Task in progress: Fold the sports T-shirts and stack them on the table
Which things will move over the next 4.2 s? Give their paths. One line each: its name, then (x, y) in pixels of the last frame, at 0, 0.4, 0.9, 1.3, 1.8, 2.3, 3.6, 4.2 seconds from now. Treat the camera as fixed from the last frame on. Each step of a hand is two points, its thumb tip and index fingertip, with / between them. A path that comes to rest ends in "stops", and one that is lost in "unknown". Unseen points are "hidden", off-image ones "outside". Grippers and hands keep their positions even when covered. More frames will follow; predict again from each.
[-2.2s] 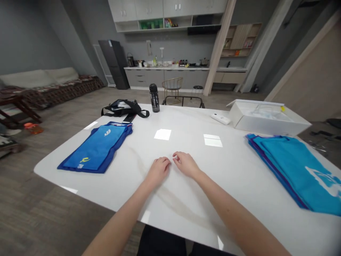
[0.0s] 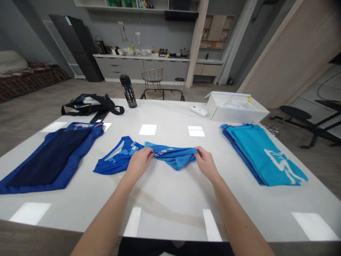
blue Yantai Marathon T-shirt: (156, 154) (167, 155) (165, 156) (167, 152) (167, 153) (164, 174) (167, 176) (166, 174)
left hand: (153, 154)/(154, 154) (165, 160)/(165, 160) (156, 157)/(156, 149) (162, 160)/(163, 152) (163, 163)/(165, 159) (149, 162)/(150, 167) (146, 143)/(146, 144) (136, 145)/(134, 137)
right hand: (195, 153)/(191, 153) (217, 148)/(212, 145) (192, 162)/(192, 156) (195, 155)/(197, 156) (190, 160)/(198, 164) (180, 166)/(180, 160) (179, 165)/(178, 162) (194, 154)/(194, 147)

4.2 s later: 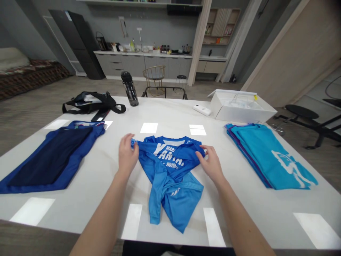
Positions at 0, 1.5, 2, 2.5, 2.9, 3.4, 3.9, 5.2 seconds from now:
blue Yantai Marathon T-shirt: (169, 176) (172, 171) (172, 154) (171, 146) (171, 144) (171, 150) (169, 161) (174, 174)
left hand: (138, 145)/(136, 136) (166, 140)/(161, 136) (164, 124)/(161, 119) (167, 129)/(167, 124) (171, 150)/(172, 145) (162, 174)/(162, 170) (133, 197)/(128, 197) (155, 193)/(153, 175)
right hand: (197, 154)/(198, 147) (182, 142)/(185, 138) (177, 126)/(181, 121) (177, 128)/(177, 123) (179, 150)/(178, 146) (190, 175)/(184, 172) (204, 203)/(202, 203) (208, 188)/(204, 175)

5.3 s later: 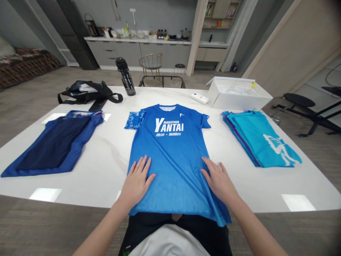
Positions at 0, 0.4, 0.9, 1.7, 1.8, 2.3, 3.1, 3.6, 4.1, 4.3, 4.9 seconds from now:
left hand: (154, 174)/(152, 158) (151, 168)/(151, 153) (145, 118)/(140, 113) (139, 117)/(133, 114) (138, 117)/(132, 114) (148, 117)/(146, 111) (158, 107)/(155, 103) (142, 110)/(138, 108) (147, 107)/(143, 102) (160, 116)/(158, 109) (168, 137)/(166, 129)
right hand: (203, 169)/(201, 157) (205, 162)/(203, 153) (199, 114)/(201, 111) (205, 117)/(209, 119) (209, 119)/(214, 120) (197, 117)/(195, 115) unknown

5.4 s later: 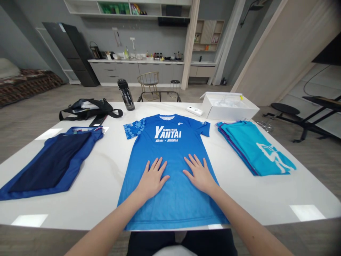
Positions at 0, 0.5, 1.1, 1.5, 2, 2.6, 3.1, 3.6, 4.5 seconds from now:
blue Yantai Marathon T-shirt: (170, 164) (170, 164) (170, 164) (170, 164) (169, 167) (169, 165) (167, 163) (170, 165) (164, 166)
left hand: (168, 176)/(168, 162) (170, 203)/(172, 186) (150, 213)/(147, 193) (160, 159)/(163, 156) (182, 119)/(183, 118) (187, 116)/(188, 117) (166, 108)/(166, 110) (164, 129)/(162, 130) (158, 125)/(160, 122)
right hand: (183, 171)/(184, 158) (189, 195)/(188, 179) (204, 209)/(205, 190) (205, 153)/(203, 153) (209, 124)/(208, 123) (208, 120)/(209, 123) (165, 114)/(165, 116) (179, 120)/(178, 118) (177, 124)/(177, 123)

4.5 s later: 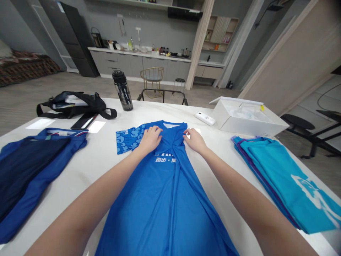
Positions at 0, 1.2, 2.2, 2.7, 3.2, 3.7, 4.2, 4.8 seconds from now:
blue Yantai Marathon T-shirt: (163, 183) (170, 217) outside outside outside (155, 249) (157, 224) (157, 193)
left hand: (160, 136)/(163, 131) (210, 207)/(209, 206) outside outside outside outside outside/(168, 251) (161, 137)/(158, 134)
right hand: (184, 136)/(184, 134) outside outside outside outside outside (201, 255)/(195, 245) (191, 149)/(188, 147)

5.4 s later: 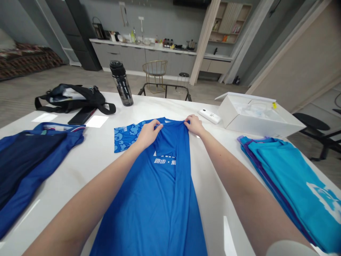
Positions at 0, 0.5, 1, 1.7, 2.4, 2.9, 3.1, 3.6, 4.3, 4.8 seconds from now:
blue Yantai Marathon T-shirt: (155, 182) (155, 181) (156, 179) (160, 179) (159, 185) (159, 185) (159, 185) (159, 185) (162, 183) (166, 178)
left hand: (162, 125)/(161, 127) (148, 129)/(147, 127) (154, 132)/(150, 131) (179, 147)/(177, 137) (179, 146)/(178, 136) (182, 195)/(186, 177) (188, 238)/(190, 207) outside/(185, 251) (123, 131)/(119, 126) (122, 124)/(121, 129)
right hand: (185, 122)/(185, 122) (186, 119)/(183, 116) (186, 121)/(185, 119) (179, 126)/(180, 123) (177, 125)/(180, 120) (185, 174)/(183, 161) (192, 204)/(190, 183) outside (150, 130)/(149, 128) (144, 119)/(143, 120)

